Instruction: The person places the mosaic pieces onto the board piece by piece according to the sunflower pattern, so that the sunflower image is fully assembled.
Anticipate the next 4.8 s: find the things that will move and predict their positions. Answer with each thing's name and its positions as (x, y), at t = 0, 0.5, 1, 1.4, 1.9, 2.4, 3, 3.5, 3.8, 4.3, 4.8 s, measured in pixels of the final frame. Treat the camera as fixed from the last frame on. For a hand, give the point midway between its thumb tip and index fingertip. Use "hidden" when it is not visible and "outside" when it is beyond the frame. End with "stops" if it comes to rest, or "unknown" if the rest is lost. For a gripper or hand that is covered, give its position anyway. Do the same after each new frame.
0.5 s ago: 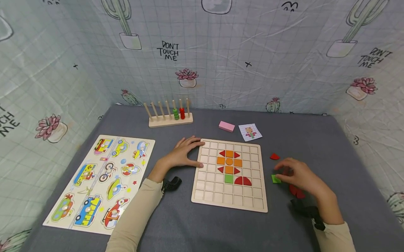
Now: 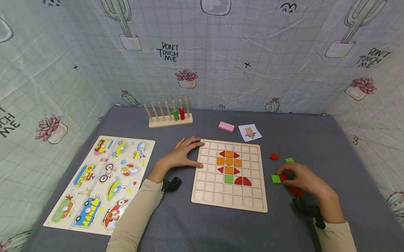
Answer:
red quarter-circle tile: (283, 178) (284, 175) (283, 173) (283, 172) (283, 170) (282, 169) (274, 168) (258, 174) (247, 179) (233, 182) (223, 179)
right hand: (279, 180) (281, 177) (280, 175) (279, 174) (279, 172) (278, 171) (270, 170) (252, 177) (242, 181) (228, 185) (217, 183)

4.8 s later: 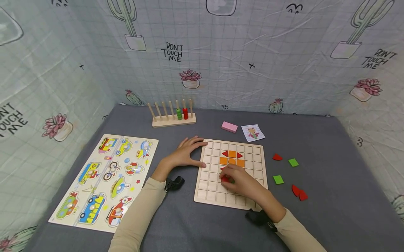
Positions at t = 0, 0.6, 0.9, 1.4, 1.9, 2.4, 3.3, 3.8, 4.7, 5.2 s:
red quarter-circle tile: (277, 157) (277, 157) (277, 157) (277, 157) (277, 157) (276, 157) (273, 156) (274, 161) (273, 164) (262, 166)
right hand: (220, 182) (221, 182) (222, 181) (236, 176) (251, 169) (268, 162) (273, 164) (271, 164) (271, 167) (260, 169)

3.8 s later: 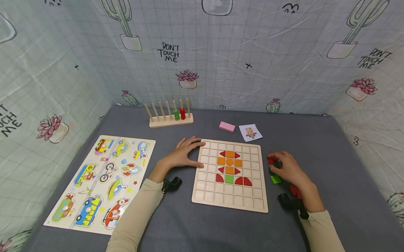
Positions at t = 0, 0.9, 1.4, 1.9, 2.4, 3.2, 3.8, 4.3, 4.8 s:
red quarter-circle tile: (271, 160) (270, 164) (259, 165) (244, 173) (226, 178) (214, 178) stops
right hand: (268, 164) (268, 167) (257, 169) (241, 176) (224, 181) (210, 180) (210, 181) (221, 181) (241, 176)

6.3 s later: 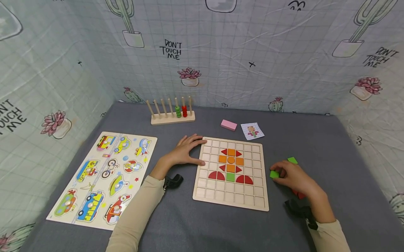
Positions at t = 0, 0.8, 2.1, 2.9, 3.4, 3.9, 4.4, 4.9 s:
green square tile: (275, 174) (269, 173) (232, 189) stops
right hand: (271, 176) (265, 176) (230, 194) (229, 193) (240, 186) (263, 182) (284, 184) (291, 191)

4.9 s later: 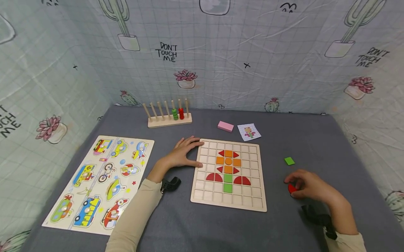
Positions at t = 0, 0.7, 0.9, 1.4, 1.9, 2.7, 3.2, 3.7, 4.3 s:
red quarter-circle tile: (292, 188) (284, 179) (284, 177) (278, 183) (276, 183) (275, 182) (271, 184) (259, 188) (245, 192)
right hand: (288, 191) (279, 182) (276, 180) (275, 186) (273, 186) (273, 186) (269, 186) (256, 191) (242, 195)

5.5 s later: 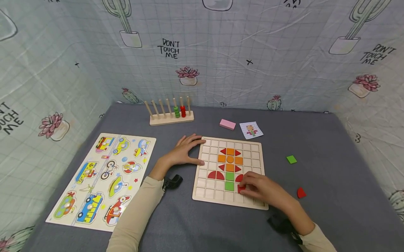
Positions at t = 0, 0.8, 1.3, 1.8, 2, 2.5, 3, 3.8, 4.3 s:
red quarter-circle tile: (301, 193) (301, 193) (301, 193) (301, 193) (301, 193) (301, 192) (294, 185) (283, 181) (274, 182)
right hand: (238, 192) (237, 191) (256, 185) (282, 182) (290, 184) (299, 191) (292, 187) (281, 184) (272, 185)

